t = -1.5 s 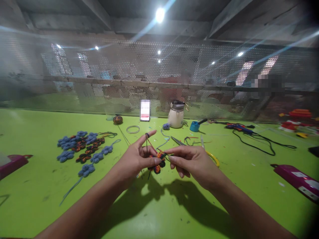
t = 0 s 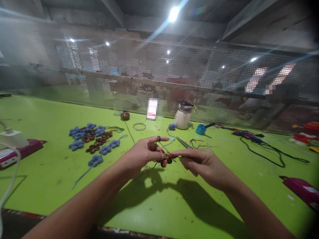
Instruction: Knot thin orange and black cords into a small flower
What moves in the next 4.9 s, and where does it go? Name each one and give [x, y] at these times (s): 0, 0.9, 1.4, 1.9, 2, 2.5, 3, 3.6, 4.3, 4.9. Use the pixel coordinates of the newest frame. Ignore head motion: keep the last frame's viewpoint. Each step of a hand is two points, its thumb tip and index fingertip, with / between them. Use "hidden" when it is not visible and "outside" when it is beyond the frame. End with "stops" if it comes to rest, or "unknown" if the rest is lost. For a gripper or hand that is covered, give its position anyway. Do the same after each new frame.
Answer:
orange and black cord flower: [165, 159] [168, 155] [166, 154] [161, 154] [162, 154] [166, 156] [164, 157] [168, 153] stops
thin crochet hook: [174, 157] [174, 155] [174, 152] [175, 156] [176, 156] [177, 155] [176, 157] [177, 151] [189, 153] [190, 154]
left hand: [170, 157]/[170, 140] [168, 155]/[175, 143] [170, 152]/[169, 131] [163, 149]/[164, 143] [164, 151]/[162, 147] [170, 152]/[168, 132] [172, 157]/[169, 136] [174, 151]/[168, 132] stops
right hand: [182, 161]/[171, 155] [173, 158]/[167, 154] [178, 157]/[170, 150] [178, 162]/[167, 151] [178, 163]/[167, 151] [177, 159]/[169, 151] [176, 161]/[168, 155] [177, 153]/[173, 149] [186, 155]/[179, 149] [188, 156]/[180, 151]

